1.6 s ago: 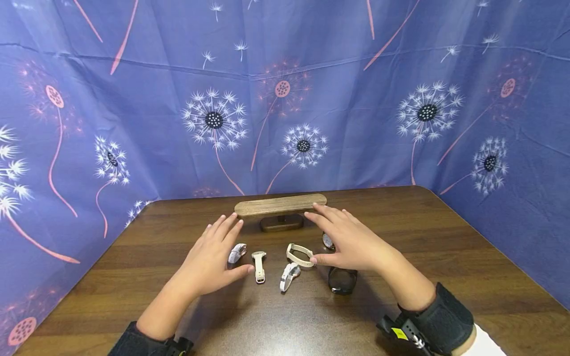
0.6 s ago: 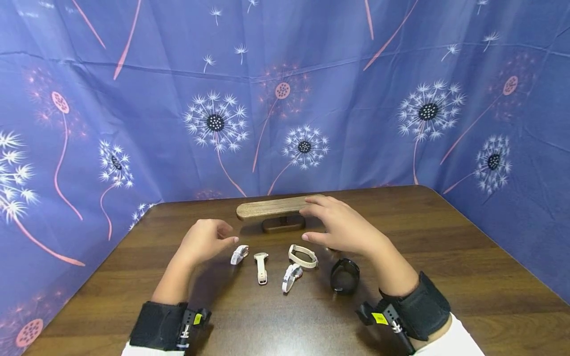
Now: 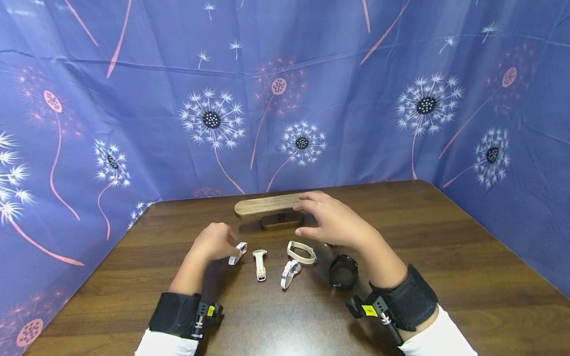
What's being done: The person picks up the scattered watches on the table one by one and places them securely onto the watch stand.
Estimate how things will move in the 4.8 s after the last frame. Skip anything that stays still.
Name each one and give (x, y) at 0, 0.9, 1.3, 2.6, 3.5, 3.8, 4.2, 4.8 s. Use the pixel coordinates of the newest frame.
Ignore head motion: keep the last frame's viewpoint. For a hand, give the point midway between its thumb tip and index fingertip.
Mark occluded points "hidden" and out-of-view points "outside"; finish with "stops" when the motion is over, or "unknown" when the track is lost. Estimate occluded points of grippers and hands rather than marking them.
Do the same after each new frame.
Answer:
white watch with round white dial: (239, 252) (243, 234) (253, 223) (279, 217) (279, 215) (279, 215) (276, 217) (266, 217)
left hand: (241, 251) (235, 236) (247, 226) (282, 222) (282, 214) (283, 216) (280, 214) (271, 214)
right hand: (301, 222) (299, 224) (290, 224) (283, 219) (283, 218) (284, 219) (282, 221) (320, 193)

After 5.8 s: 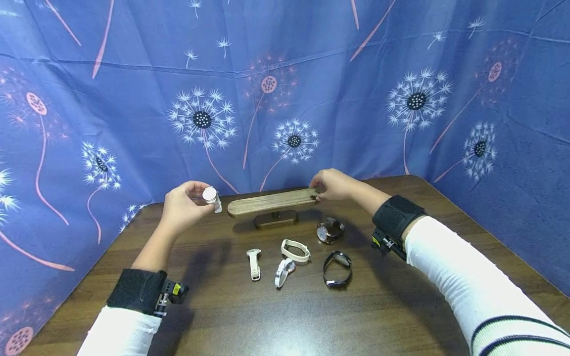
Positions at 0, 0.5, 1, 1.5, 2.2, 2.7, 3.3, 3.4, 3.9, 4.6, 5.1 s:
white watch with round white dial: (211, 197) (218, 204) (227, 208) (229, 209) (232, 207) (238, 206) (240, 205) (240, 206) (255, 204) (266, 203) (266, 203)
left hand: (215, 198) (222, 206) (231, 211) (235, 212) (239, 211) (246, 210) (248, 210) (248, 209) (263, 207) (275, 207) (275, 206)

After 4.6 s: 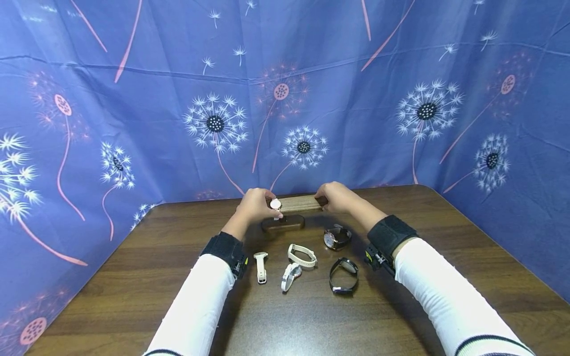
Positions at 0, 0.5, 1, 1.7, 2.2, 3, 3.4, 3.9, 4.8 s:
white-dial watch with dark strap: (336, 237) (336, 237) (336, 237) (336, 237) (336, 237) (335, 235) (323, 217) (302, 200) (296, 205)
left hand: (284, 211) (284, 210) (279, 204) (276, 222) (274, 222) (272, 221) (279, 220) (301, 209) (296, 210)
right hand: (326, 203) (326, 204) (330, 199) (350, 220) (341, 238) (343, 239) (336, 224) (315, 201) (300, 209)

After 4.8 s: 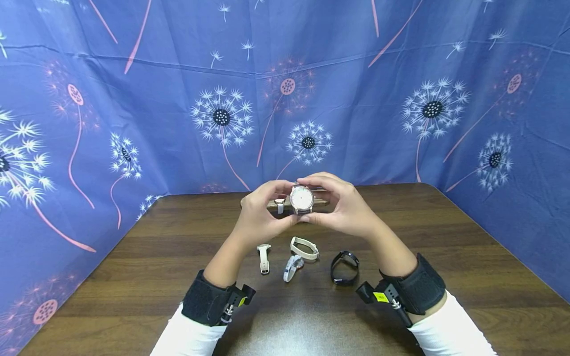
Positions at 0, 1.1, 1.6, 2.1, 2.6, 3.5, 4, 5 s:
white-dial watch with dark strap: (302, 199) (341, 179) (343, 189) (336, 194) (329, 196) (317, 198) (316, 197) (306, 199)
left hand: (301, 203) (269, 197) (262, 204) stops
right hand: (306, 202) (347, 180) (348, 189) (342, 195) (334, 197) (322, 199) (323, 197) (312, 200)

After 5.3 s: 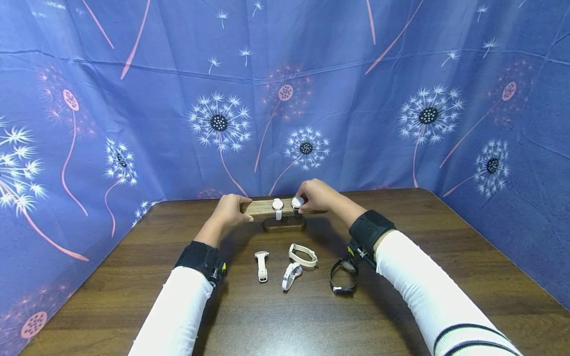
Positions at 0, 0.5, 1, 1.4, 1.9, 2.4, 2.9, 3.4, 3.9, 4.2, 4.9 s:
black watch with black dial: (344, 275) (344, 275) (344, 275) (344, 275) (344, 275) (344, 275) (344, 275) (344, 275) (344, 276) (345, 273) (322, 228)
left hand: (256, 211) (256, 211) (256, 211) (256, 211) (256, 209) (255, 217) (257, 232) (259, 235) (263, 238) (264, 239) (287, 219)
right hand: (304, 206) (296, 207) (297, 207) (298, 209) (304, 205) (323, 213) (347, 247) (349, 261) (354, 265) (355, 259) (330, 217)

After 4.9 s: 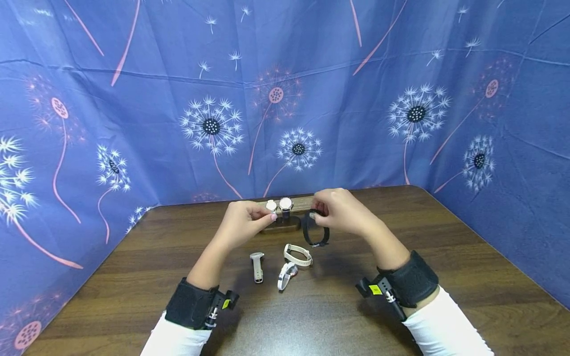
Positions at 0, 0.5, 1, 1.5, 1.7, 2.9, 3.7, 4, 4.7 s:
black watch with black dial: (315, 227) (300, 218) (288, 220) (286, 206) (286, 206) (290, 209) (285, 204) (287, 205) (316, 188)
left hand: (280, 219) (295, 210) (285, 205) (278, 196) (278, 196) (293, 212) (288, 206) (289, 206) (266, 194)
right hand: (322, 216) (307, 207) (289, 212) (295, 207) (296, 205) (303, 199) (292, 206) (293, 207) (321, 187)

